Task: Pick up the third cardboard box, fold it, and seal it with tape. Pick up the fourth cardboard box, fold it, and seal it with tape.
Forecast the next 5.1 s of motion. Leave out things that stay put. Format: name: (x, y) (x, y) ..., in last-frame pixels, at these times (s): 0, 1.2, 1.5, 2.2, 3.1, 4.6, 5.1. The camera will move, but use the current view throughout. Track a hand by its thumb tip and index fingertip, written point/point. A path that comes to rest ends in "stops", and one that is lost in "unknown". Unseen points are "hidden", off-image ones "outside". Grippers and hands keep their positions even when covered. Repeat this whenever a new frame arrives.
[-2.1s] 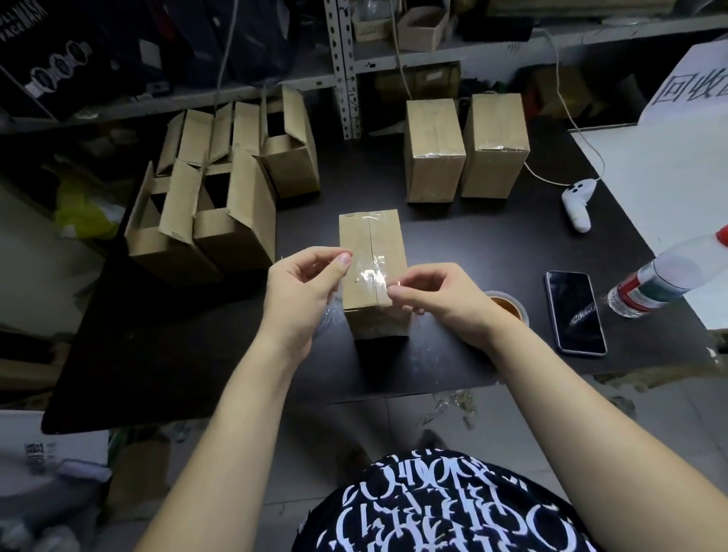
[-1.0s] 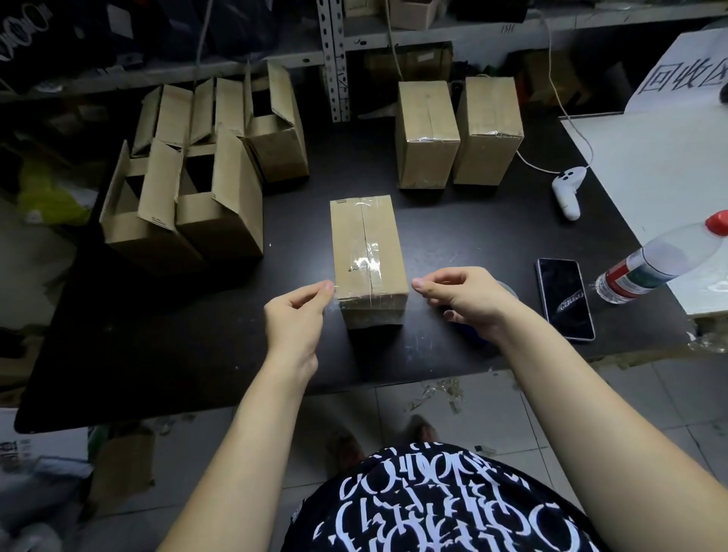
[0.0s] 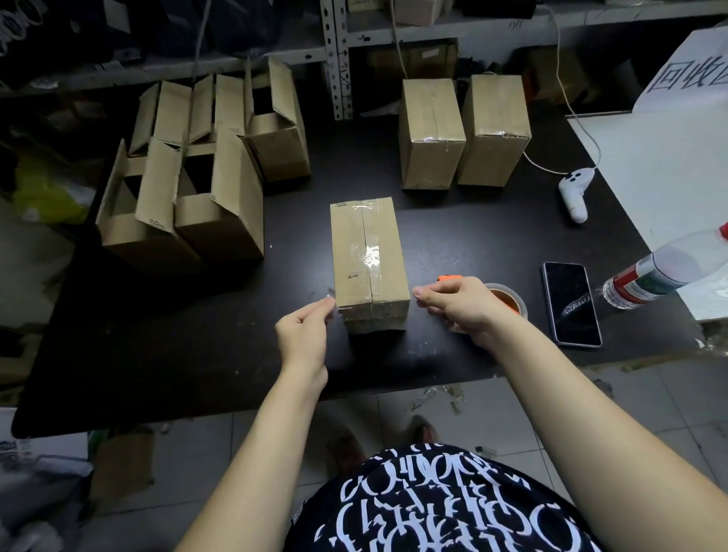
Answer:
brown cardboard box: (371, 263) (372, 263) (376, 263) (374, 262) (372, 251) (386, 139) (386, 141)
strip of clear tape: (374, 305) (380, 305) (385, 303) (382, 303) (380, 287) (385, 151) (387, 151)
left hand: (331, 299)/(335, 301) (350, 310)/(351, 305) (352, 305)/(351, 307) (350, 315)/(350, 303) (362, 295)/(344, 276) (358, 161)/(348, 151) (258, 126)/(242, 118)
right hand: (413, 290)/(416, 301) (411, 302)/(409, 294) (417, 301)/(414, 295) (411, 302)/(412, 295) (398, 289)/(408, 264) (394, 147)/(412, 127) (285, 140)/(298, 110)

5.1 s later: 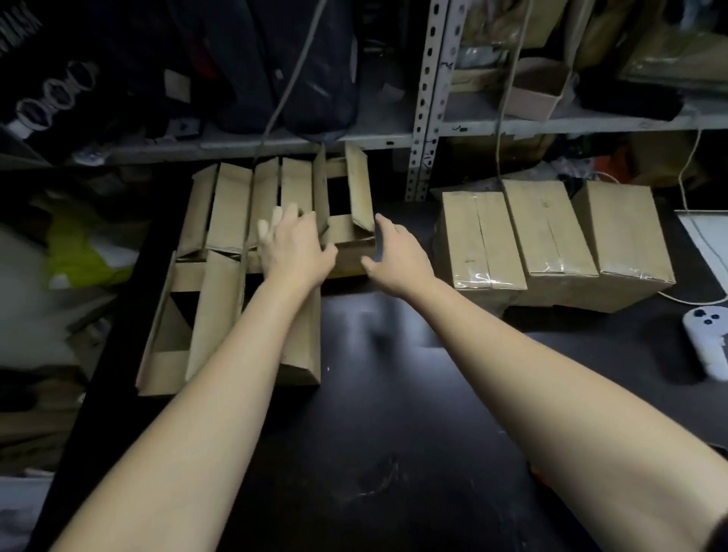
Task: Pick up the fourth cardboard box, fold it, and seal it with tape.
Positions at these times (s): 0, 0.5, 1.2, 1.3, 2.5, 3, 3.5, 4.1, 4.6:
brown cardboard box: (346, 213) (353, 224) (431, 390) (444, 420) (455, 474) (455, 476) (463, 481) (473, 490) (493, 550)
orange and blue tape dispenser: (538, 473) (538, 473) (538, 473) (538, 473) (538, 473) (538, 473) (581, 474) (578, 427) (546, 423)
left hand: (333, 242)/(314, 227) (336, 237)/(336, 251) (448, 456)/(425, 423) (472, 503)/(446, 460) (401, 472)/(396, 432) (402, 470)/(397, 435) (405, 471)/(399, 442) (418, 475)/(409, 447) (574, 505)/(575, 454)
right hand: (363, 257)/(379, 216) (374, 239)/(382, 225) (483, 421)/(473, 397) (507, 448)/(494, 424) (524, 489)/(525, 447) (527, 472)/(523, 437) (612, 505)/(596, 484) (589, 499)/(623, 500) outside/(625, 548)

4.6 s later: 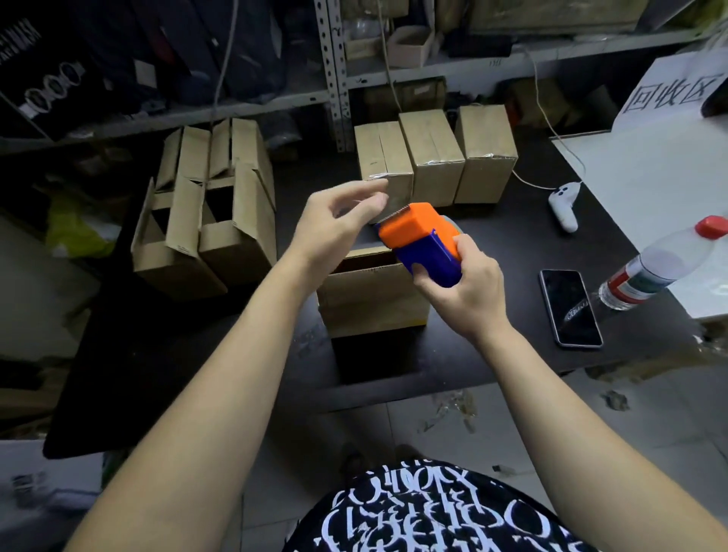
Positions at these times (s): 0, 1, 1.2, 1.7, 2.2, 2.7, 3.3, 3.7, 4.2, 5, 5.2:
brown cardboard box: (371, 293) (371, 293) (371, 293) (371, 293) (375, 288) (373, 285) (369, 285) (366, 284) (366, 284) (367, 281) (369, 274)
orange and blue tape dispenser: (424, 245) (433, 247) (445, 245) (454, 279) (456, 269) (426, 248) (400, 239) (393, 243) stops
left hand: (377, 197)/(383, 183) (410, 196)/(413, 197) (419, 188)/(422, 187) (352, 191)/(352, 191) (350, 282)/(344, 243) (348, 285)/(325, 252) (346, 287)/(306, 258) (279, 262)/(285, 264) (286, 276)/(291, 279) (311, 283)/(311, 276) (335, 281)/(327, 261)
right hand: (414, 267)/(437, 254) (418, 273)/(451, 251) (428, 272)/(459, 255) (440, 313)/(472, 284) (453, 299)/(473, 290) (422, 283)/(445, 237) (396, 247)/(412, 231) (381, 243)/(402, 233) (380, 249)/(401, 232) (397, 240)/(390, 217) (396, 250)/(398, 225)

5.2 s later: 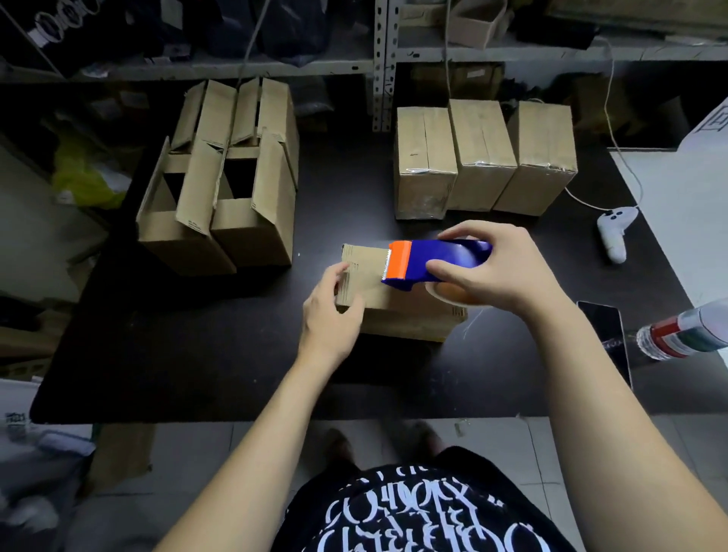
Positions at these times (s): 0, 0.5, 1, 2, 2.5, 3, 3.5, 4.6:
brown cardboard box: (398, 293) (423, 281) (424, 284) (438, 281) (441, 280) (445, 279) (431, 277) (433, 268)
orange and blue tape dispenser: (433, 265) (457, 266) (480, 267) (549, 323) (545, 344) (534, 328) (538, 310) (539, 280)
left hand: (356, 288)/(351, 263) (374, 240)/(368, 244) (381, 244)/(372, 241) (402, 226)/(387, 246) (439, 242)/(395, 244) (447, 263)/(405, 250) (420, 243)/(391, 250) (407, 268)/(408, 252)
right hand: (433, 270)/(440, 240) (449, 248)/(446, 231) (472, 249)/(465, 234) (556, 327)/(558, 316) (547, 348)/(555, 353) (529, 325)/(554, 340) (518, 296)/(547, 312) (535, 267)/(554, 301)

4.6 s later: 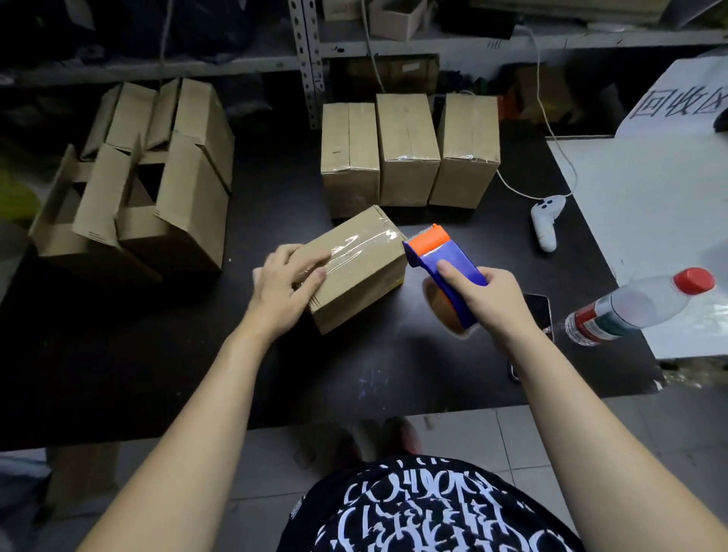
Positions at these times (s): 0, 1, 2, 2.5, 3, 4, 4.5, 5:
orange and blue tape dispenser: (446, 274) (408, 282) (431, 281) (453, 319) (469, 316) (435, 326) stops
strip of clear tape: hidden hidden (402, 229) (401, 209) (436, 194) (357, 252) (351, 313) (360, 308)
left hand: (321, 269)/(325, 253) (379, 234)/(391, 239) (398, 226)/(404, 233) (383, 190)/(388, 194) (399, 174)/(400, 187) (325, 221)/(331, 228) (300, 281)/(304, 285) (312, 286)/(315, 295)
right hand: (440, 262)/(462, 295) (404, 314)/(420, 292) (412, 300)/(446, 297) (442, 326)/(459, 342) (458, 292)/(468, 327) (379, 286)/(386, 287) (395, 309)/(408, 321) (417, 292)/(420, 307)

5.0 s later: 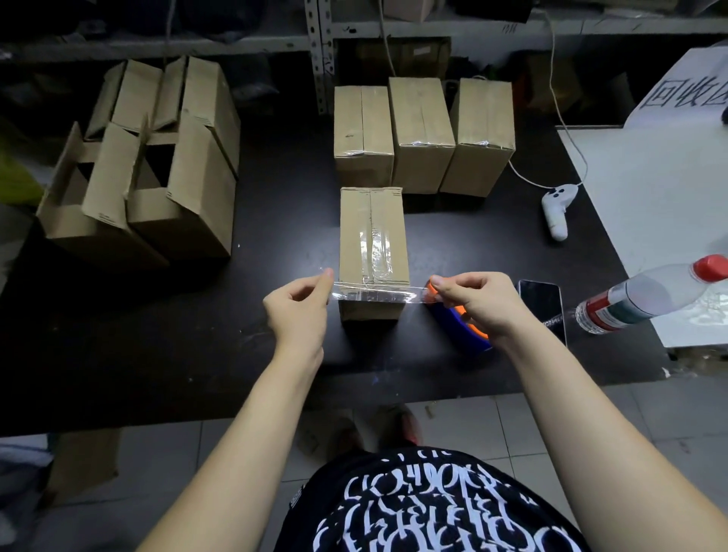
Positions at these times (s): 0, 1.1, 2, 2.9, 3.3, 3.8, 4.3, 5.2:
brown cardboard box: (373, 252) (373, 252) (376, 248) (374, 244) (373, 243) (369, 247) (362, 247) (356, 248)
strip of clear tape: (378, 294) (372, 289) (382, 278) (378, 282) (378, 281) (386, 281) (392, 276) (378, 272)
left hand: (329, 271)/(333, 280) (316, 293)/(317, 276) (343, 289)/(349, 279) (369, 286)/(368, 276) (366, 287)/(369, 275) (349, 302)/(360, 282) (360, 308)/(366, 289) (344, 250)/(327, 220)
right hand: (435, 278)/(437, 294) (406, 305)/(417, 300) (418, 284)/(413, 275) (399, 283)/(391, 268) (399, 291)/(389, 271) (407, 292)/(409, 269) (406, 285)/(413, 277) (397, 282)/(409, 267)

